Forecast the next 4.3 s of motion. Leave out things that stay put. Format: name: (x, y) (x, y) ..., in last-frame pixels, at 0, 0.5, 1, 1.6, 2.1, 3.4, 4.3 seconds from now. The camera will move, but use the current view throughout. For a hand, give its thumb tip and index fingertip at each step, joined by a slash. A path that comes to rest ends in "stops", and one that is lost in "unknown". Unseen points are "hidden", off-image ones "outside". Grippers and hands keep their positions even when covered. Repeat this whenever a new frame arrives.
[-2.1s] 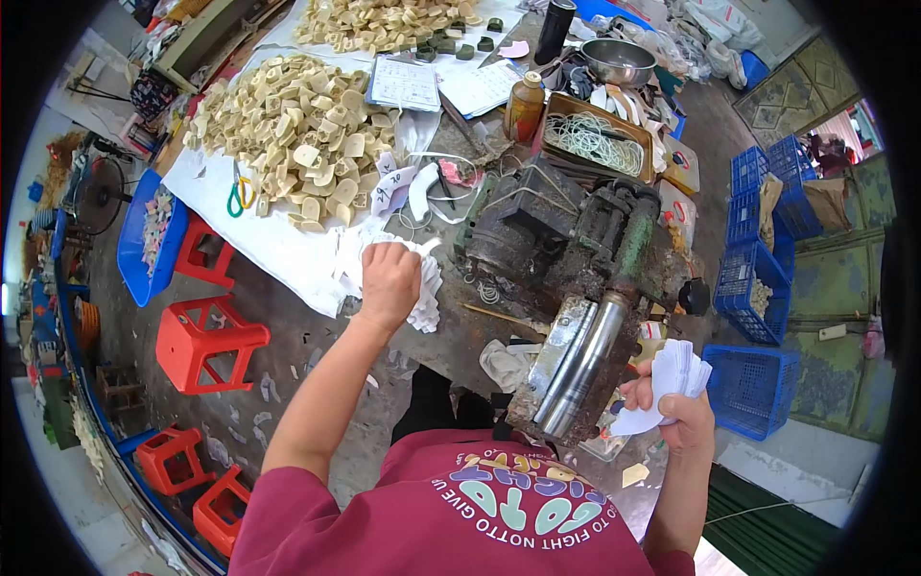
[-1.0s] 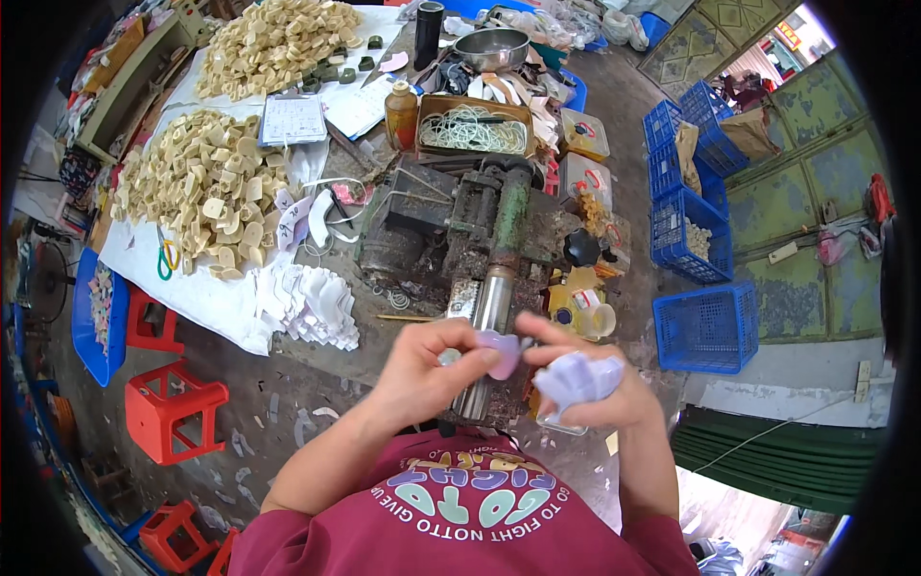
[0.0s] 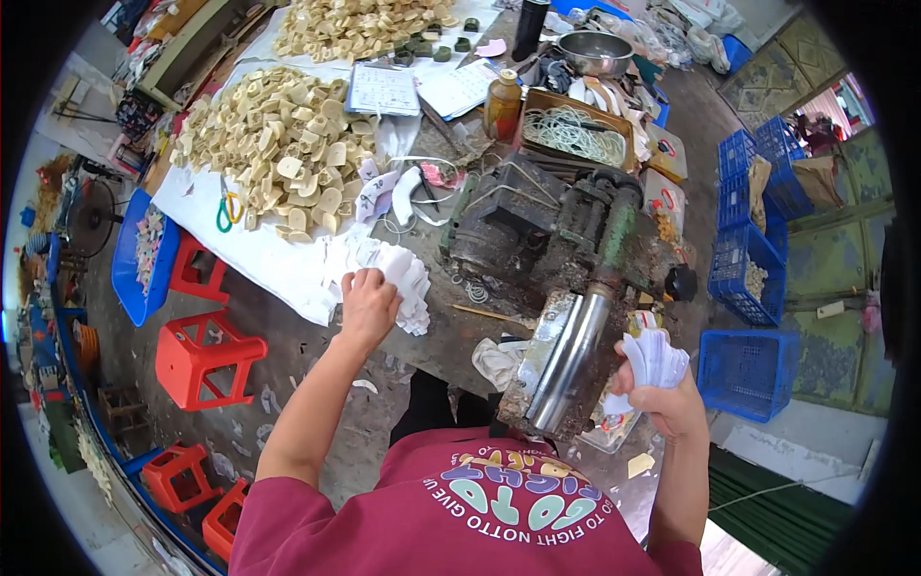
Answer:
stack of curved white pieces: (655, 360) (624, 377) (654, 400) (653, 372) (613, 360) (657, 372) (613, 377)
curved pink and white piece: hidden (576, 361) (610, 378) (368, 253) hidden hidden hidden
left hand: (391, 299)/(392, 292) (582, 381)/(588, 377) (530, 356)/(535, 333) (392, 267)/(391, 266) (532, 369)/(526, 360) (504, 331)/(504, 324) (580, 381)/(582, 386)
right hand: (633, 399)/(623, 346) (580, 413)/(589, 340) (636, 435)/(626, 385) (634, 402)/(619, 361) (568, 399)/(582, 321) (643, 396)/(627, 354) (571, 424)/(571, 338)

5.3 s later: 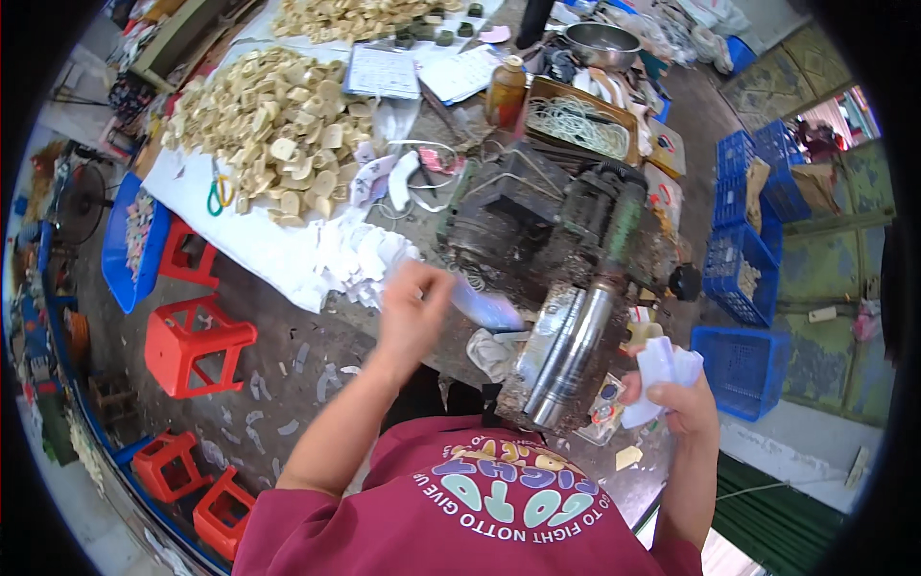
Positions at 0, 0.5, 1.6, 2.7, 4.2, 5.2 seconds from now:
stack of curved white pieces: (666, 370) (632, 355) (626, 375) (621, 385) (666, 371) (659, 404)
left hand: (449, 283)/(444, 285) (490, 327)/(485, 313) (536, 351)/(541, 333) (598, 398)/(592, 397) (341, 252)/(338, 249) (579, 380)/(579, 375)
right hand: (652, 397)/(635, 349) (589, 392)/(601, 314) (616, 405)/(596, 364) (579, 443)/(579, 333) (677, 389)/(634, 332) (642, 423)/(625, 369)

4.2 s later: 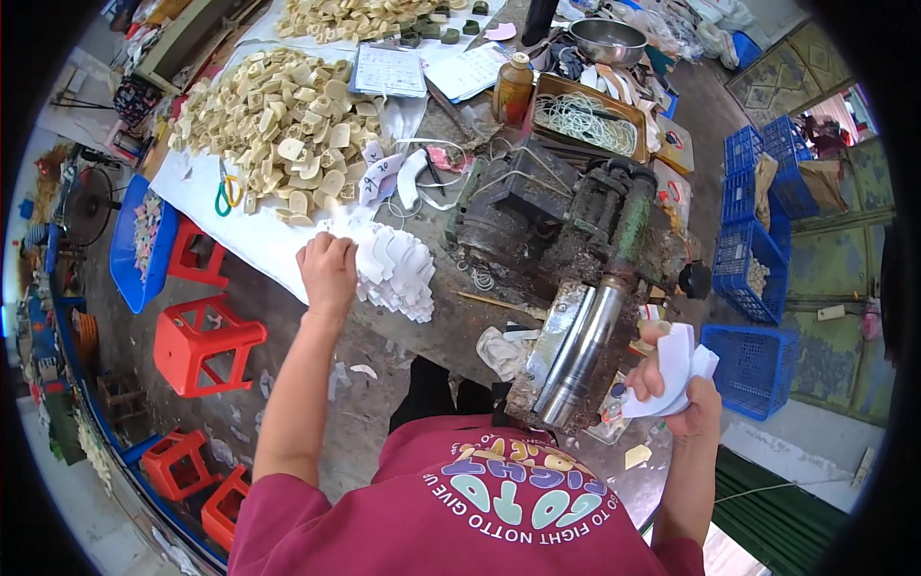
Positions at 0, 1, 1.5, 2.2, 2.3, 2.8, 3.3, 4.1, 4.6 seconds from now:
stack of curved white pieces: (676, 370) (669, 403) (643, 370) (632, 355) (607, 356) (588, 365) (632, 384) (607, 375) (555, 387)
curved pink and white piece: hidden (598, 365) (556, 354) hidden hidden hidden hidden hidden hidden
left hand: (352, 249)/(349, 247) (590, 378)/(590, 373) (540, 345)/(540, 334) (473, 311)/(468, 296) (561, 370)/(559, 359) (578, 342)/(583, 349) (541, 312)/(579, 314) (478, 355)/(490, 355) (512, 382)/(520, 383)
right hand: (687, 388)/(645, 330) (652, 422)/(636, 368) (631, 399)/(614, 366) (588, 388)/(601, 309) (564, 388)/(577, 304) (554, 398)/(594, 304) (672, 363)/(639, 306) (549, 392)/(565, 317) (483, 406)/(505, 314)

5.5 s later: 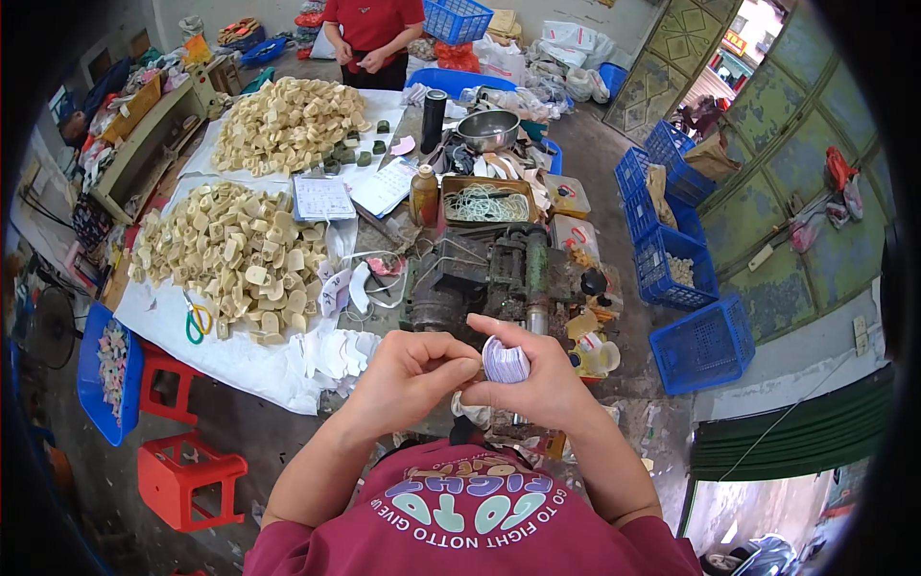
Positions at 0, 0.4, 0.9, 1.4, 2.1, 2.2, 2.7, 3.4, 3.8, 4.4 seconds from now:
stack of curved white pieces: (505, 361) (502, 363) (505, 362) (513, 373) (526, 359) (528, 358) (538, 332) (553, 330) (536, 326) (539, 315)
left hand: (472, 365)/(477, 369) (472, 365)/(479, 368) (477, 363)/(480, 368) (494, 363)/(498, 369) (493, 370)/(495, 369) (494, 373)/(495, 370) (462, 432)/(461, 435) (367, 466)/(366, 446) (509, 367)/(505, 341) (514, 367)/(516, 342)
right hand: (466, 399)/(474, 323) (464, 395)/(479, 320) (468, 395)/(484, 320) (494, 364)/(470, 328) (518, 344)/(504, 334) (526, 338)/(510, 330) (553, 295)/(537, 297) (549, 294)/(538, 292) (511, 333)/(500, 307) (508, 326)/(505, 285)

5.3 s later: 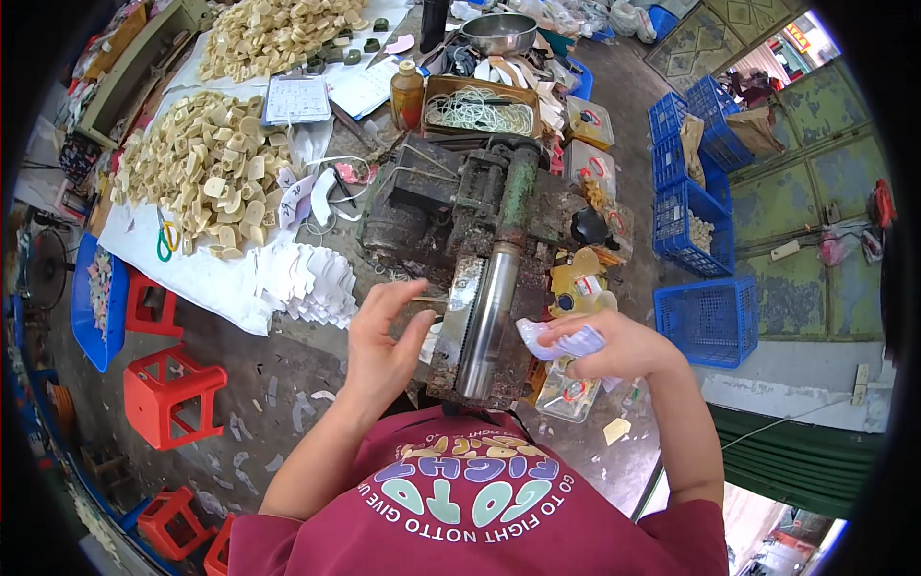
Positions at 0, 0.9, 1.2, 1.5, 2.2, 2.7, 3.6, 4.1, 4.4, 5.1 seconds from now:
stack of curved white pieces: (573, 341) (565, 404) (509, 337) (505, 343) (557, 345) (563, 326) (567, 366) (565, 329) (576, 325) (493, 340)
curved pink and white piece: (534, 338) (272, 263) hidden hidden hidden hidden hidden hidden hidden hidden
curved pink and white piece: hidden hidden (472, 316) (463, 331) (515, 344) (254, 266) hidden hidden hidden hidden
curved pink and white piece: hidden hidden hidden hidden hidden hidden (487, 332) (468, 329) (262, 266) hidden
left hand: (432, 320)/(428, 284) (276, 299)/(279, 279) (448, 352)/(449, 348) (467, 353)/(477, 354) (452, 334)/(453, 314) (260, 277)/(258, 273) (472, 341)/(480, 330) (454, 335)/(453, 318) (266, 274)/(263, 270) (455, 340)/(463, 344)
right hand: (569, 376)/(543, 341) (553, 434)/(526, 390) (464, 383)/(474, 296) (463, 408)/(452, 308) (545, 375)/(526, 339) (571, 327)/(529, 289) (558, 382)/(525, 326) (546, 353)/(527, 316) (570, 338)/(539, 293) (447, 390)/(439, 293)

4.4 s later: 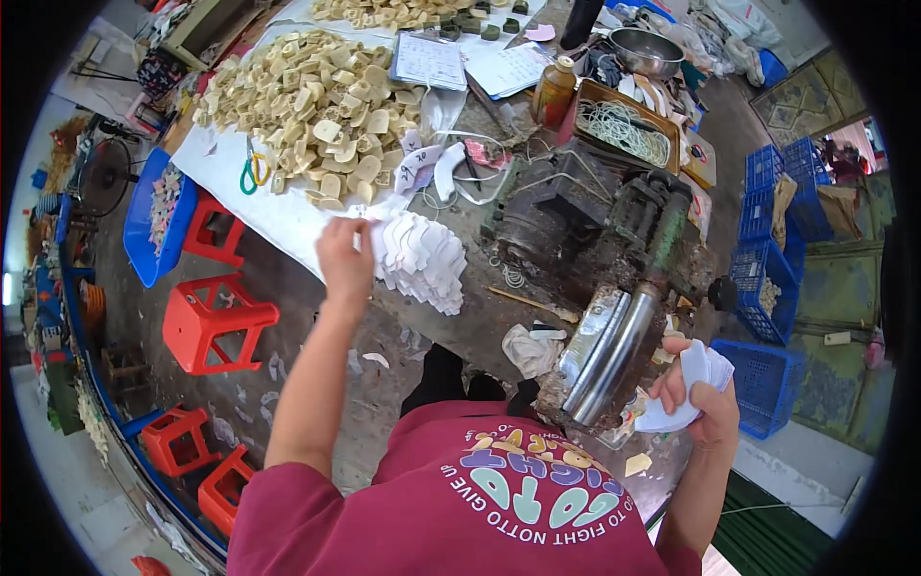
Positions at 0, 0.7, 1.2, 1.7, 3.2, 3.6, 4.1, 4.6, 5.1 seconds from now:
stack of curved white pieces: (696, 379) (644, 382) (691, 401) (696, 373) (672, 382) (700, 374) (654, 358) (648, 377) (694, 409)
curved pink and white piece: hidden (618, 362) (649, 369) (556, 327) hidden hidden hidden hidden hidden
curved pink and white piece: hidden hidden hidden hidden (590, 346) (357, 223) hidden hidden hidden
curved pink and white piece: hidden hidden hidden hidden hidden hidden hidden (637, 365) (644, 384)
left hand: (377, 235)/(375, 230) (616, 376)/(618, 379) (598, 362)/(601, 346) (512, 301)/(511, 294) (571, 351)/(580, 336) (359, 226)/(358, 225) (567, 337)/(563, 332) (630, 378)/(629, 377) (609, 370)/(613, 364)
right hand: (694, 392)/(668, 338) (595, 421)/(605, 323) (663, 429)/(654, 383) (671, 391)/(660, 350) (657, 403)/(642, 363) (709, 376)/(677, 323) (616, 387)/(632, 295) (607, 400)/(628, 324) (671, 434)/(653, 394)

